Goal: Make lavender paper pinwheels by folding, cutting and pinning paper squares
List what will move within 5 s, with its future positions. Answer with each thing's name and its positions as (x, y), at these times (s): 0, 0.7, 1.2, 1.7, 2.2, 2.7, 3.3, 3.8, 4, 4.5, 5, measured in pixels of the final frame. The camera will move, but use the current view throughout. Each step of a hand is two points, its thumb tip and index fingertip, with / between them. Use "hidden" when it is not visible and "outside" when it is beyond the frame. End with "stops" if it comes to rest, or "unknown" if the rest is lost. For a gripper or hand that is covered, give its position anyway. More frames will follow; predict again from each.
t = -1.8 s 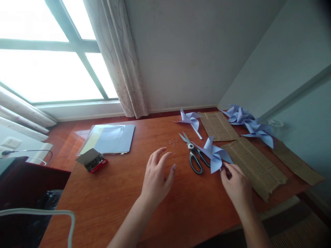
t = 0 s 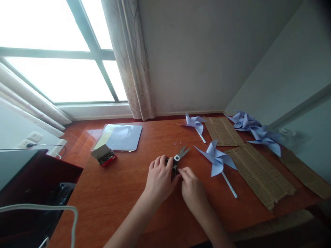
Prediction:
lavender paper pinwheel: (216, 158) (216, 158) (216, 158) (216, 158) (216, 158) (216, 158) (216, 158) (216, 158) (216, 158) (215, 158) (206, 156)
black-handled scissors: (175, 161) (126, 174) stops
rolled lavender paper stick: (229, 185) (229, 185) (229, 185) (229, 185) (229, 185) (229, 185) (229, 185) (229, 185) (229, 185) (229, 183) (217, 182)
left hand: (176, 174)/(174, 161) (124, 184)/(124, 170) (174, 184)/(177, 187) (180, 176)/(182, 180) (179, 176)/(178, 183) (179, 178)/(179, 184) (180, 177)/(180, 183) (179, 178)/(180, 184) (182, 182)/(183, 188) (186, 183)/(187, 188) (192, 171)/(190, 171)
right hand: (186, 178)/(176, 171) (181, 184)/(170, 178) (183, 178)/(175, 173) (181, 175)/(175, 170) (177, 170)/(170, 168) (178, 171)/(170, 169) (179, 171)/(170, 168) (179, 172)/(171, 169) (185, 180)/(178, 173) (227, 185)/(231, 183) (217, 185)/(219, 187)

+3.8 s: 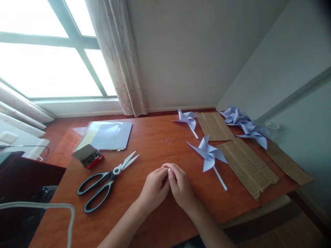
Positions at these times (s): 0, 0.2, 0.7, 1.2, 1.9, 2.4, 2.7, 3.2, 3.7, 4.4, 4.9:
lavender paper pinwheel: (207, 154) (207, 154) (207, 154) (199, 152) (180, 155) (180, 155) (180, 155) (180, 154) (180, 158) (185, 158) (194, 159)
rolled lavender paper stick: (220, 178) (220, 178) (219, 177) (208, 177) (195, 177) (193, 176) (190, 174) (194, 179) (197, 181) (196, 189) (182, 184)
left hand: (171, 176)/(172, 182) (174, 180)/(175, 186) (177, 181)/(178, 186) (183, 168)/(182, 168) (184, 154)/(181, 154) (182, 155)/(180, 155) (182, 155)/(179, 155) (183, 156)/(180, 156) (186, 158)/(183, 158) (181, 155)/(187, 160) (184, 158)/(192, 159)
right hand: (170, 170)/(162, 167) (176, 178)/(169, 171) (218, 179)/(221, 177) (209, 180)/(210, 182) (198, 182)/(198, 183) (195, 180)/(194, 179) (193, 181)/(192, 180) (194, 171)/(194, 160) (184, 159)/(184, 157) (188, 160)/(189, 157) (196, 158)/(195, 155)

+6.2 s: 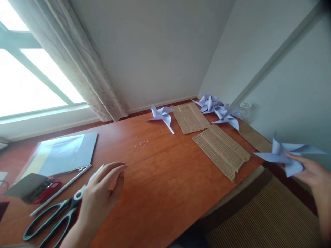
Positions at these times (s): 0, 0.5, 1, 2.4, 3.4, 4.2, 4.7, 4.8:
lavender paper pinwheel: hidden hidden (288, 156) (269, 163) (242, 166) (250, 174) stops
narrow brown cardboard strip: (254, 138) (254, 138) (260, 141) (241, 148) (223, 157) stops
left hand: (123, 175)/(128, 170) (162, 175)/(170, 172) (177, 178)/(185, 177) (228, 157)/(221, 149) (217, 161)/(218, 157) (222, 162)/(224, 161) (219, 161)/(221, 158) (219, 162)/(221, 159)

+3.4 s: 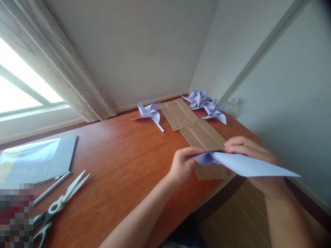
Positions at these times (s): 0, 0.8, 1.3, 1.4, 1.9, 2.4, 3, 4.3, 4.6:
lavender paper pinwheel: (228, 161) (235, 168) (233, 167) (233, 167) (232, 163) (229, 158) (199, 131) (240, 123) (239, 122)
narrow brown cardboard strip: (208, 154) (209, 152) (207, 152) (208, 152) (205, 154) (205, 156) (205, 158) (246, 136) (246, 136)
left hand: (205, 158)/(206, 153) (209, 158)/(211, 157) (206, 158)/(209, 154) (207, 158)/(209, 155) (207, 159)/(211, 156) (207, 160)/(214, 159) (198, 148)/(201, 150) (199, 156)/(201, 156) (199, 157)/(201, 156)
right hand: (230, 157)/(224, 156) (239, 160)/(227, 160) (238, 161)/(227, 160) (238, 161)/(228, 161) (231, 159)/(230, 154) (232, 157)/(230, 153) (233, 142)/(241, 131) (245, 143)/(250, 136) unknown

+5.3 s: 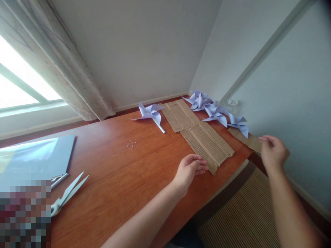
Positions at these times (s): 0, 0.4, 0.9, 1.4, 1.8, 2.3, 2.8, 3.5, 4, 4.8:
left hand: (202, 165)/(203, 161) (176, 174)/(180, 173) (101, 190)/(107, 187) (112, 190)/(118, 186) stops
right hand: (263, 140)/(260, 136) (173, 150)/(171, 146) (125, 172)/(127, 177) (124, 176)/(123, 178) (119, 187)/(115, 186) (119, 185)/(115, 185) (120, 185)/(116, 185) (120, 185)/(116, 185) (125, 174)/(120, 176) (153, 147)/(155, 139)

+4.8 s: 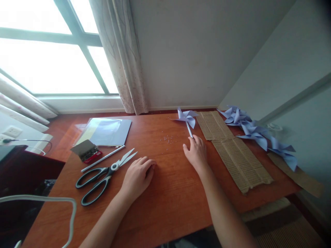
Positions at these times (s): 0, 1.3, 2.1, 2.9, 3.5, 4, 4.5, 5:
lavender paper square: hidden (117, 124) (119, 125) (122, 130) (150, 170) (144, 176) (155, 181) (162, 182)
left hand: (153, 166)/(156, 167) (130, 133)/(125, 132) (126, 131)/(122, 133) (124, 127)/(122, 128) (157, 188)/(157, 191) (149, 197)/(151, 199) (159, 202)/(162, 205) (154, 205)/(157, 208)
right hand: (186, 144)/(188, 138) (169, 154)/(166, 157) (168, 155)/(167, 158) (169, 155)/(166, 159) (179, 147)/(174, 147) (165, 186)/(158, 182) (177, 194)/(171, 196) (179, 200)/(174, 198)

